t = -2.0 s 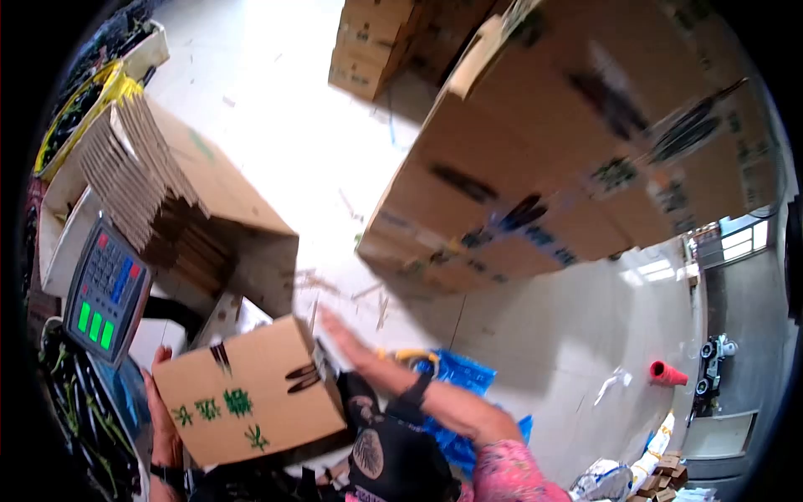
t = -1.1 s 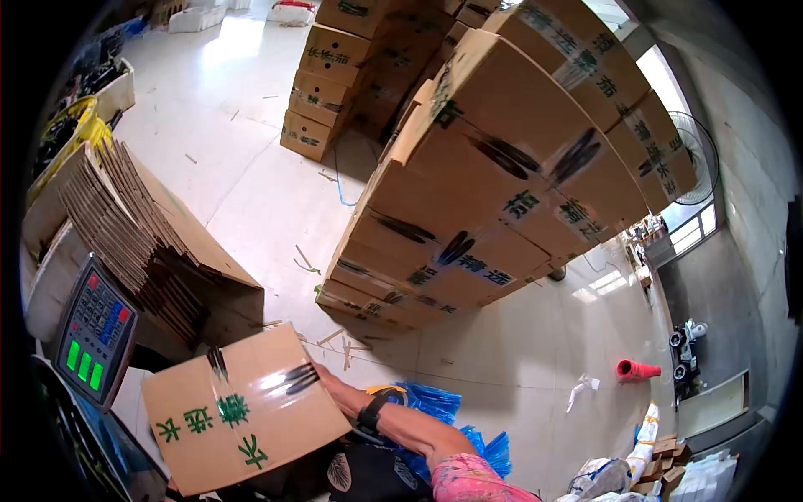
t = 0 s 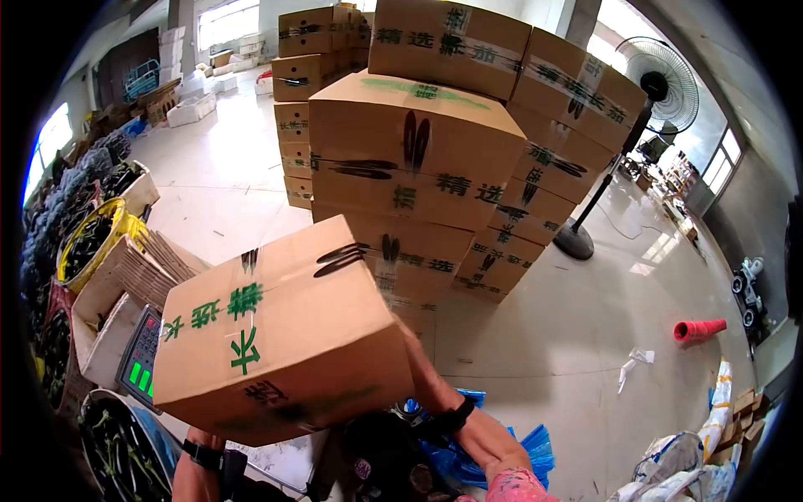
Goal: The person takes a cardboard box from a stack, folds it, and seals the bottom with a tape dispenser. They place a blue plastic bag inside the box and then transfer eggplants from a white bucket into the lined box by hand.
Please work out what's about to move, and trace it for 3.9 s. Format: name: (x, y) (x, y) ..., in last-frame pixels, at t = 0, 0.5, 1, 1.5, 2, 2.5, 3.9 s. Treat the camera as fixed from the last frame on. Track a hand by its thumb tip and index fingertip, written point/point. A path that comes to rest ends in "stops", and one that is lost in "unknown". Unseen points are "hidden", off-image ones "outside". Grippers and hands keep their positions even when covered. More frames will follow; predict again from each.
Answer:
sealed cardboard box with green print: (284, 333) (324, 290) (426, 64) (451, 51) (449, 50) (457, 44) (423, 25)
left hand: (200, 379)/(218, 368) (178, 370)/(198, 355) (253, 141)/(280, 146) (337, 59)/(313, 24) (349, 61)/(342, 69) (281, 222)/(299, 221) (279, 240)/(278, 218)
right hand: (387, 321)/(372, 309) (470, 337)/(445, 317) (628, 143)/(586, 122) (540, 108)/(548, 91) (514, 100)/(523, 94) (514, 126)/(519, 120) (356, 364)/(360, 372)

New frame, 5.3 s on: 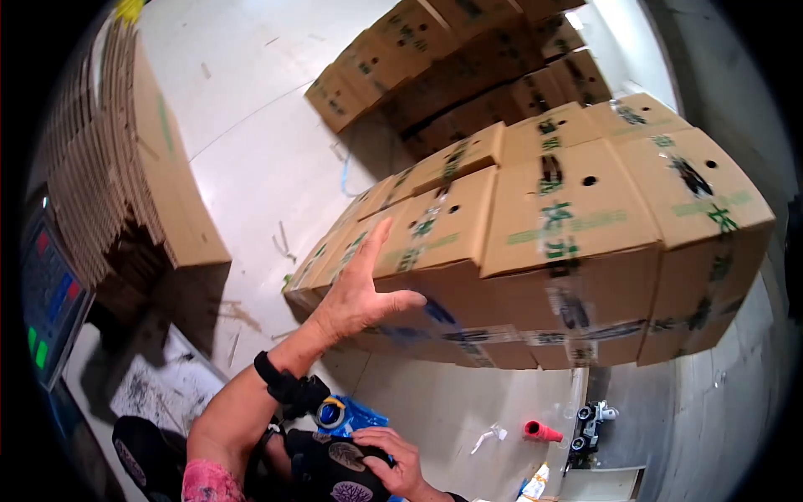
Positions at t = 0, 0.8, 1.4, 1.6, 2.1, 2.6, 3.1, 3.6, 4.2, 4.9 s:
foldable cardboard box marked 5+: hidden hidden hidden hidden (114, 179) (140, 176) (197, 253) outside hidden outside
left hand: (418, 304)/(385, 221) (416, 301)/(411, 223) (418, 290)/(411, 243) (326, 301)/(321, 280) (154, 342)/(146, 323) (169, 368)/(167, 356) (191, 408)/(186, 388) outside unknown
right hand: (363, 457)/(361, 439) (368, 462)/(362, 449) (358, 469)/(350, 456) (335, 478)/(324, 464) (182, 270)/(189, 246) (193, 230)/(205, 210) (264, 291)/(270, 267) (427, 466)/(418, 425) outside outside

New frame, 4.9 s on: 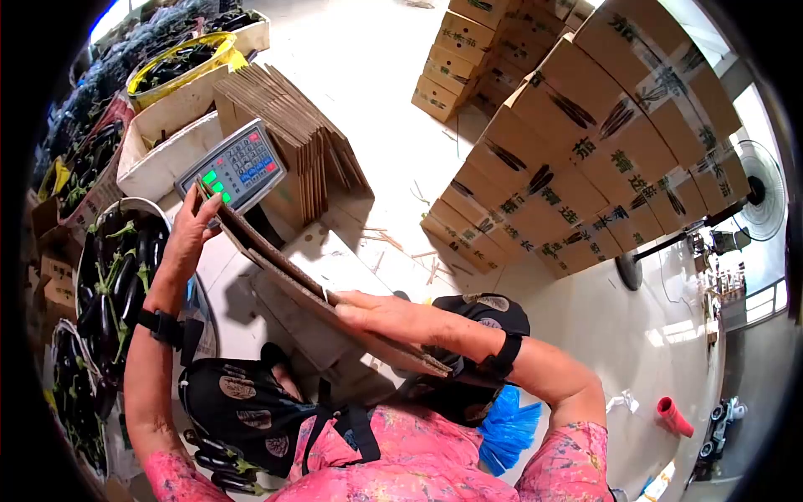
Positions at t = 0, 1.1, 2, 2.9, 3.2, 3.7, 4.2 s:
foldable cardboard box marked 5+: (320, 301) (323, 276) (298, 263) (291, 277) (292, 278) (302, 273) (309, 270)
left hand: (215, 196)/(216, 180) (261, 282)/(267, 252) (231, 220)/(229, 213) (240, 208)/(258, 206) (247, 219)/(257, 217) (249, 216)/(248, 217) (237, 215)/(240, 216)
right hand: (334, 313)/(329, 297) (296, 279)/(287, 228) (316, 261)/(295, 247) (326, 320)/(328, 258) (322, 310)/(319, 255) (331, 276)/(327, 237) (475, 253)/(480, 247)

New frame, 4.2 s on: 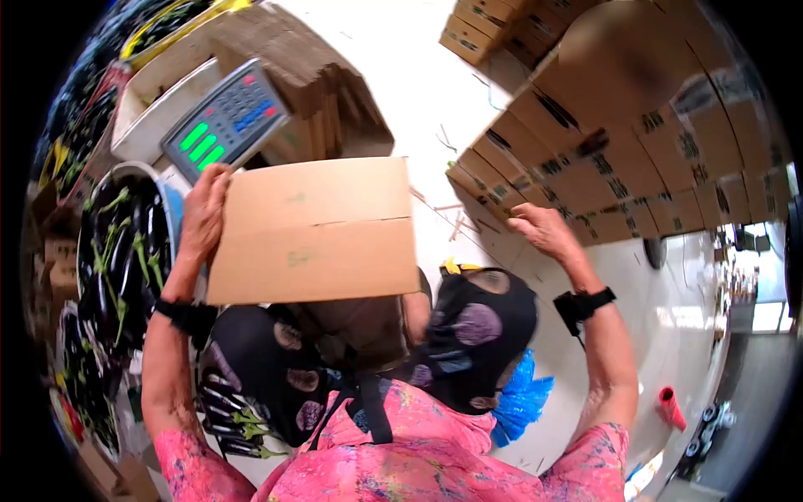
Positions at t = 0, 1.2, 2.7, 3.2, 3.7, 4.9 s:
foldable cardboard box marked 5+: (314, 232) (319, 237) (279, 222) (291, 230) (320, 233) (325, 232)
yellow tape dispenser with tape roll: (458, 267) (516, 217) (301, 195) (302, 193) (313, 182) (313, 182)
stack of sealed cardboard boxes: (577, 132) (577, 132) (577, 132) (577, 132) (581, 129) (595, 98)
right hand: (512, 220)/(517, 212) (518, 230)/(516, 220) (305, 190)/(323, 188) (307, 182)/(331, 151) (589, 135)/(645, 97) (620, 138)/(647, 108)

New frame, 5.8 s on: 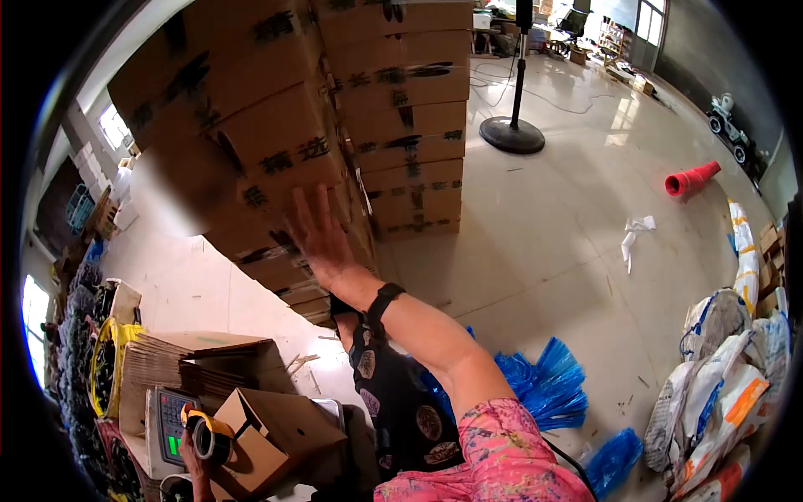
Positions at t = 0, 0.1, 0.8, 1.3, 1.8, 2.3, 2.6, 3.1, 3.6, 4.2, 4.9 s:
foldable cardboard box marked 5+: (270, 439) (271, 440) (266, 439) (261, 443) (245, 444) (242, 457) (240, 453) (242, 455) (248, 448) (249, 451) (248, 466)
yellow tape dispenser with tape roll: (207, 434) (207, 434) (207, 434) (207, 434) (207, 434) (207, 434) (195, 420) (238, 401) (172, 406) (213, 466) (208, 436)
left hand: (194, 431)/(193, 424) (195, 433)/(194, 427) (198, 436)/(196, 433) (192, 440)/(197, 436) (195, 453)/(192, 441) (190, 447)/(192, 439) (200, 446)/(200, 440) (201, 442)/(200, 437) (197, 444)/(193, 439) (195, 444)/(192, 438) (198, 464)/(196, 457)
right hand: (316, 237)/(288, 213) (315, 235)/(288, 211) (281, 209)/(273, 189) (306, 249)/(307, 217) (282, 330)/(279, 310) (205, 427)/(195, 407) (201, 422)/(198, 401) (243, 407)/(246, 394) (180, 402)/(182, 396) (235, 466)/(224, 465) (212, 428)/(202, 424)

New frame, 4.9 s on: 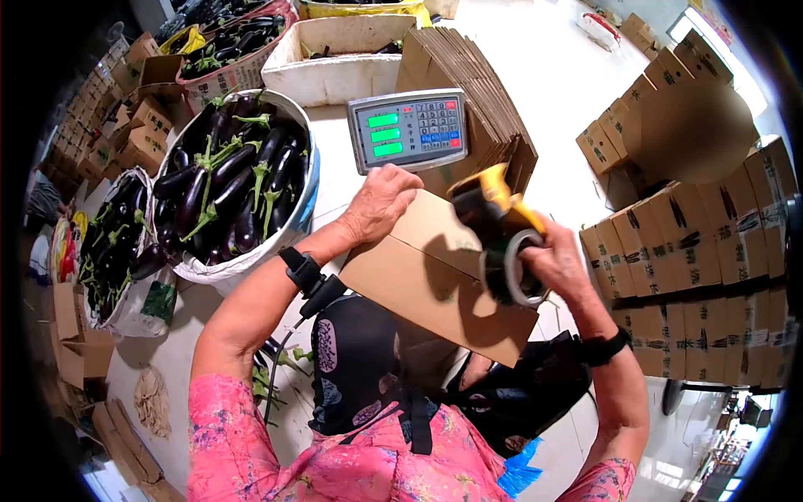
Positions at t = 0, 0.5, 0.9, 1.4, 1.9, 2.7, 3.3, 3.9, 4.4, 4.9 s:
foldable cardboard box marked 5+: (433, 270) (448, 265) (440, 264) (420, 263) (413, 240) stops
yellow tape dispenser with tape roll: (504, 238) (561, 249) (499, 226) (491, 240) (511, 237) (541, 265) (551, 281) (535, 269) (470, 221) (510, 227)
left hand: (412, 195)/(418, 188) (419, 192)/(420, 186) (416, 192)/(417, 186) (422, 183)/(420, 172) (429, 209)/(438, 223) (464, 246)/(469, 251) (466, 251)/(459, 259) (449, 231)/(445, 236) (343, 171)/(340, 173) (360, 169)/(363, 179)
right hand: (523, 248)/(516, 224) (557, 280)/(563, 234) (489, 253)/(509, 223) (478, 278)/(505, 230) (496, 272)/(522, 234) (508, 285)/(529, 249) (515, 306)/(534, 270) (507, 313)/(514, 276) (472, 265)/(496, 214) (521, 259)/(537, 218)

